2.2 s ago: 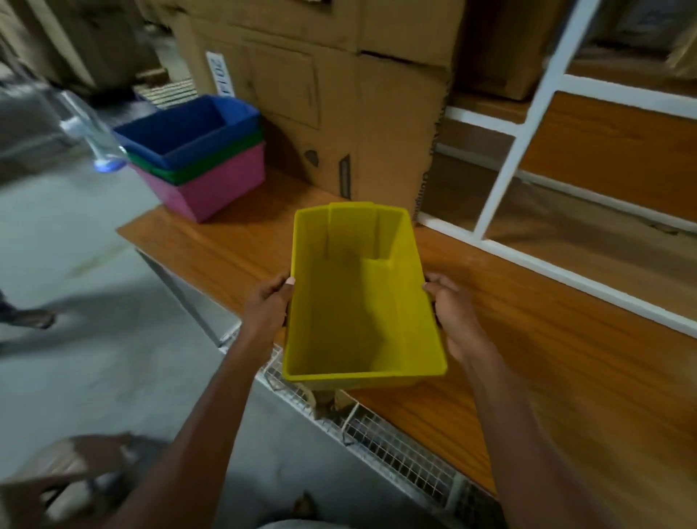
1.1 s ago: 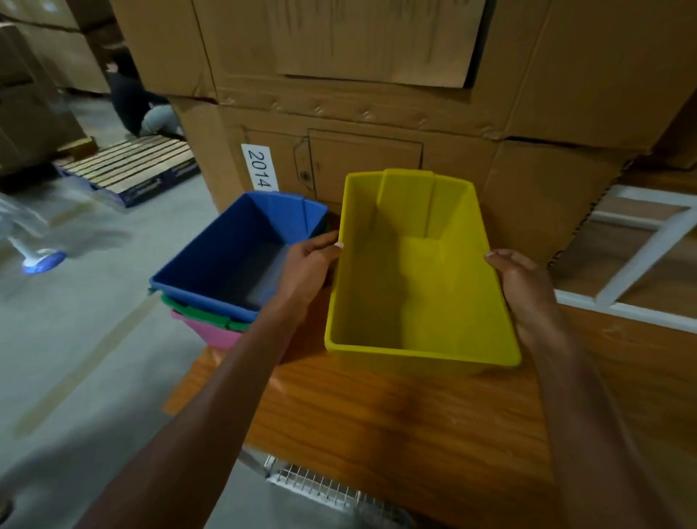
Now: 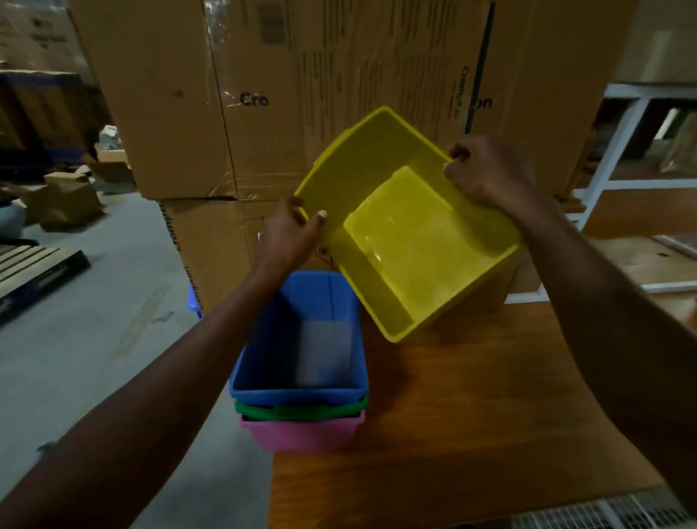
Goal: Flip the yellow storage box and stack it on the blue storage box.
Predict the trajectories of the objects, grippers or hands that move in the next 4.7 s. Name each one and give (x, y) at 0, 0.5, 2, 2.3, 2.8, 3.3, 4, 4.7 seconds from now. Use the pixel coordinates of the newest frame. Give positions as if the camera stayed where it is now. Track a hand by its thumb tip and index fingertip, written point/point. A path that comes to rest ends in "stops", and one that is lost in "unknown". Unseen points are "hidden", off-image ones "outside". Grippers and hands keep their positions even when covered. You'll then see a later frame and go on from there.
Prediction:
yellow plastic storage box: (403, 224) (391, 224) (296, 307) (301, 309) (310, 322) (313, 323) (311, 323) (314, 328)
left hand: (322, 208)/(309, 206) (350, 129)/(357, 108) (246, 262)/(239, 275) (248, 271)/(248, 285) (252, 301)/(260, 310) (256, 301)/(264, 306) (252, 302)/(262, 314) (365, 270)/(367, 272)
right hand: (446, 163)/(445, 157) (373, 126)/(360, 116) (359, 266)/(353, 266) (360, 277)/(359, 274) (364, 294)/(365, 290) (365, 300)/(367, 295) (366, 302)/(367, 299) (455, 304)/(446, 298)

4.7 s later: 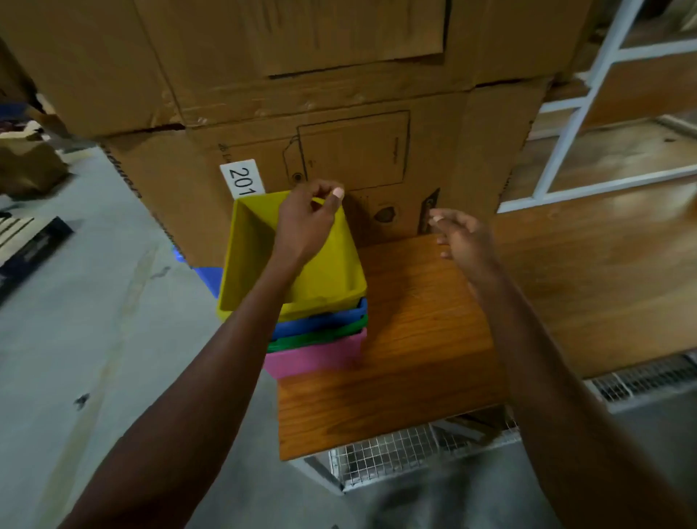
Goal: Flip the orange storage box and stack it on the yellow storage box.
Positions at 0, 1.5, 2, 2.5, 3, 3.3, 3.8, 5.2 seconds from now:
left hand: (336, 188)/(340, 191) outside outside outside outside outside outside outside
right hand: (440, 215)/(430, 210) outside outside outside outside outside outside outside

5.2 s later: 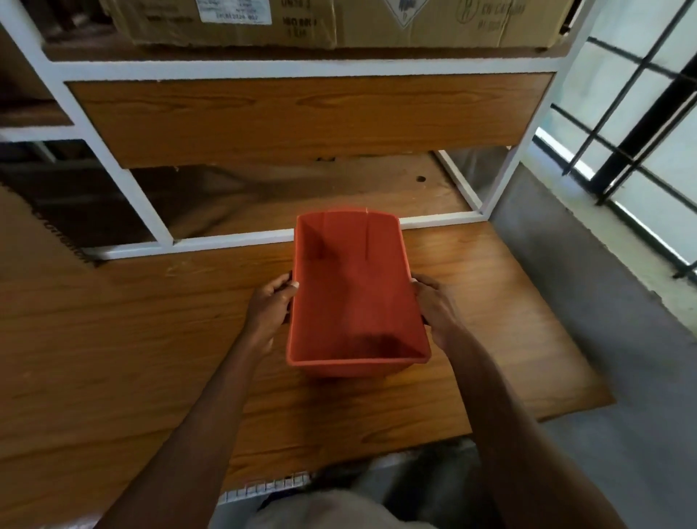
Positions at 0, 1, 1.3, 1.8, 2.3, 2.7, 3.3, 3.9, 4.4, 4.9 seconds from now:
orange plastic storage box: (355, 292) outside outside outside outside outside outside outside outside outside
left hand: (295, 283)/(290, 272) outside outside outside outside outside outside outside outside outside
right hand: (412, 281)/(398, 279) outside outside outside outside outside outside outside outside outside

